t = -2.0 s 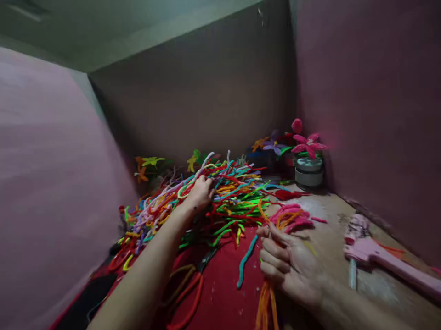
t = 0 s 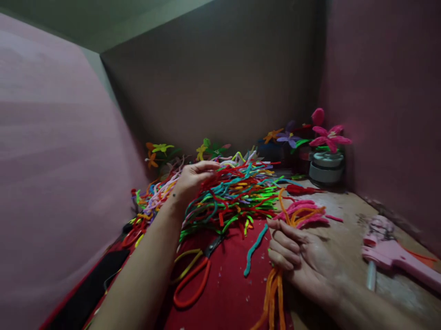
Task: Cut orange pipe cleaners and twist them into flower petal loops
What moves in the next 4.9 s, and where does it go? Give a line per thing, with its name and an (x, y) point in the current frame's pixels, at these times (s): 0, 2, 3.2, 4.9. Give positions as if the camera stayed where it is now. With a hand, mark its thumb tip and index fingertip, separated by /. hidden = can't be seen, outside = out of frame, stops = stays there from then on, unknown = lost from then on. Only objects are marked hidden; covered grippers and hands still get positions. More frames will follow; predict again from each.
bunch of orange pipe cleaners: (276, 270) (240, 239) (139, 211) (133, 221)
left hand: (215, 175)/(217, 170) (210, 254)/(214, 263) (142, 221)/(143, 221) (221, 192)/(227, 179)
right hand: (278, 224)/(275, 226) (285, 203)/(289, 200) (242, 230)/(241, 236) (359, 189)/(356, 183)

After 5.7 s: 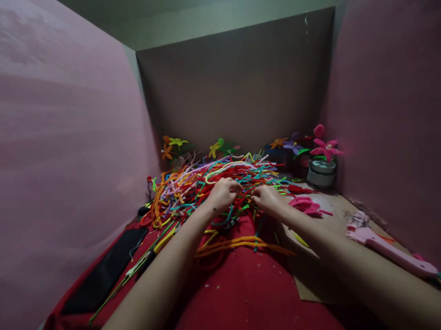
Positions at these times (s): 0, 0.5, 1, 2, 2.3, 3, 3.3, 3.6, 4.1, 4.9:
orange pipe cleaner: hidden (264, 196) (252, 214) (223, 256) stops
orange pipe cleaner: hidden hidden hidden hidden hidden (254, 174) (292, 121) (224, 223) (239, 242) (239, 242)
left hand: (238, 193)/(242, 192) (234, 196)/(241, 188) (233, 196)/(239, 186) (237, 194)/(244, 196) (238, 193)/(240, 185) (241, 193)/(240, 180) (237, 189)/(239, 180) (202, 172)/(204, 170) (249, 193)/(255, 189) (252, 192)/(254, 187)
right hand: (255, 199)/(254, 202) (293, 202)/(292, 209) unknown

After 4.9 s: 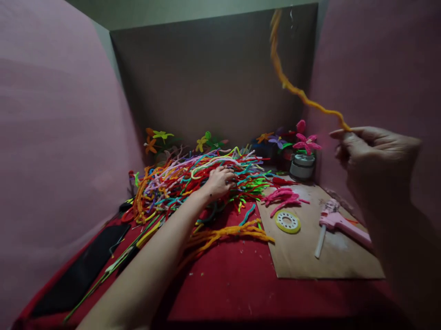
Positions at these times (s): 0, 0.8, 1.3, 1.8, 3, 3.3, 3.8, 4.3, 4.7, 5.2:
orange pipe cleaner: hidden (210, 183) (224, 191) (231, 193) (243, 226) (246, 210) (246, 211) (245, 206) (248, 211) (242, 217)
left hand: (237, 185)/(240, 179) (197, 175)/(198, 176) (174, 175)/(172, 175) unknown

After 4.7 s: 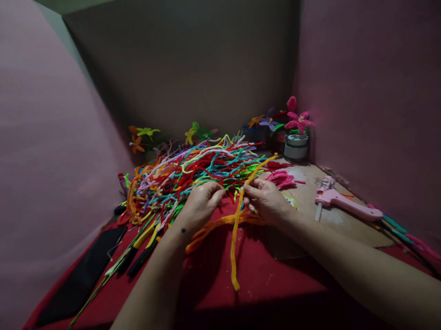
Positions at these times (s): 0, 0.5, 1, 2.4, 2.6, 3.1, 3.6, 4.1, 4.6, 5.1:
red and yellow scissors: (190, 224) (190, 224) (200, 222) (190, 229) (179, 208) (208, 228) (214, 231) (214, 232) (216, 234) (213, 236)
orange pipe cleaner: (240, 200) (235, 207) (226, 218) (228, 210) (232, 208) (234, 210) (236, 220) (237, 224) (238, 226) (234, 227)
left hand: (227, 194)/(226, 201) (225, 228)/(220, 234) (197, 227)/(195, 225) (211, 231)/(208, 222) (200, 204)/(199, 203) (197, 239)/(208, 213) (203, 240)/(216, 218) (202, 243)/(214, 223) (202, 245)/(217, 221) (197, 252)/(212, 227)
right hand: (241, 186)/(244, 191) (235, 198)/(238, 199) (225, 217)/(225, 218) (229, 202)/(229, 202) (234, 198)/(235, 201) (235, 201)/(240, 205) (234, 209)/(237, 210) (234, 214)/(237, 212) (237, 216)/(242, 210) (233, 217)/(242, 212)

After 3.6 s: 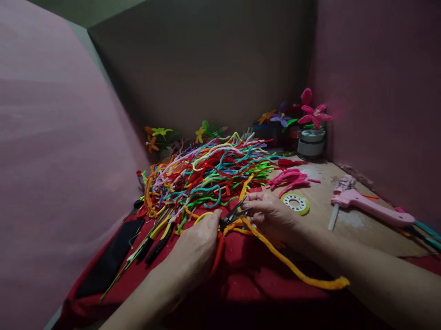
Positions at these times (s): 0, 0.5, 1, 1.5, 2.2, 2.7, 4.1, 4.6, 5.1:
red and yellow scissors: (222, 227) (222, 229) (223, 231) (221, 232) (221, 232) (212, 208) (234, 226) (233, 226) (228, 226)
orange pipe cleaner: (244, 218) (245, 222) (246, 224) (242, 225) (240, 221) (236, 219) (245, 201) (245, 202) (241, 204)
left hand: (212, 235)/(225, 215) (211, 238)/(223, 219) (212, 240)/(226, 218) (207, 246)/(221, 223) (209, 245)/(222, 232) (238, 217)/(228, 199) (231, 246)/(234, 222) (221, 243)/(226, 222) (207, 246)/(217, 220)

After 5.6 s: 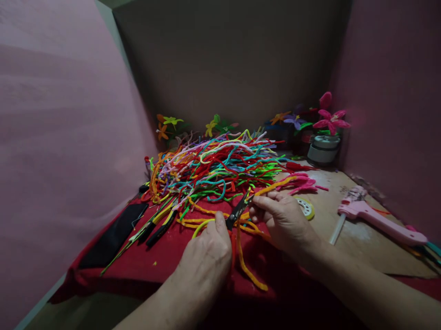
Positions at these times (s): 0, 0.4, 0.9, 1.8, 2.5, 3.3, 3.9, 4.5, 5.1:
red and yellow scissors: (231, 222) (231, 223) (219, 208) (223, 209) (217, 212) (223, 210) (227, 195) stops
orange pipe cleaner: (248, 201) (248, 201) (247, 201) (247, 203) (268, 184) (276, 176) (278, 173) (292, 178) (280, 183)
left hand: (207, 239)/(220, 216) (209, 241)/(222, 218) (244, 221)/(239, 210) (242, 224)/(241, 207) (233, 232)/(232, 214) (218, 213)/(230, 203) (229, 200)/(238, 188) (235, 184)/(241, 184) (222, 182)/(226, 183)
right hand: (254, 199)/(254, 205) (254, 198)/(254, 203) (257, 195)/(260, 200) (252, 195)/(252, 199) (270, 179)/(272, 184) (275, 171)/(277, 175) (271, 173)/(278, 176) (256, 184)/(256, 191) (248, 191)/(247, 197)

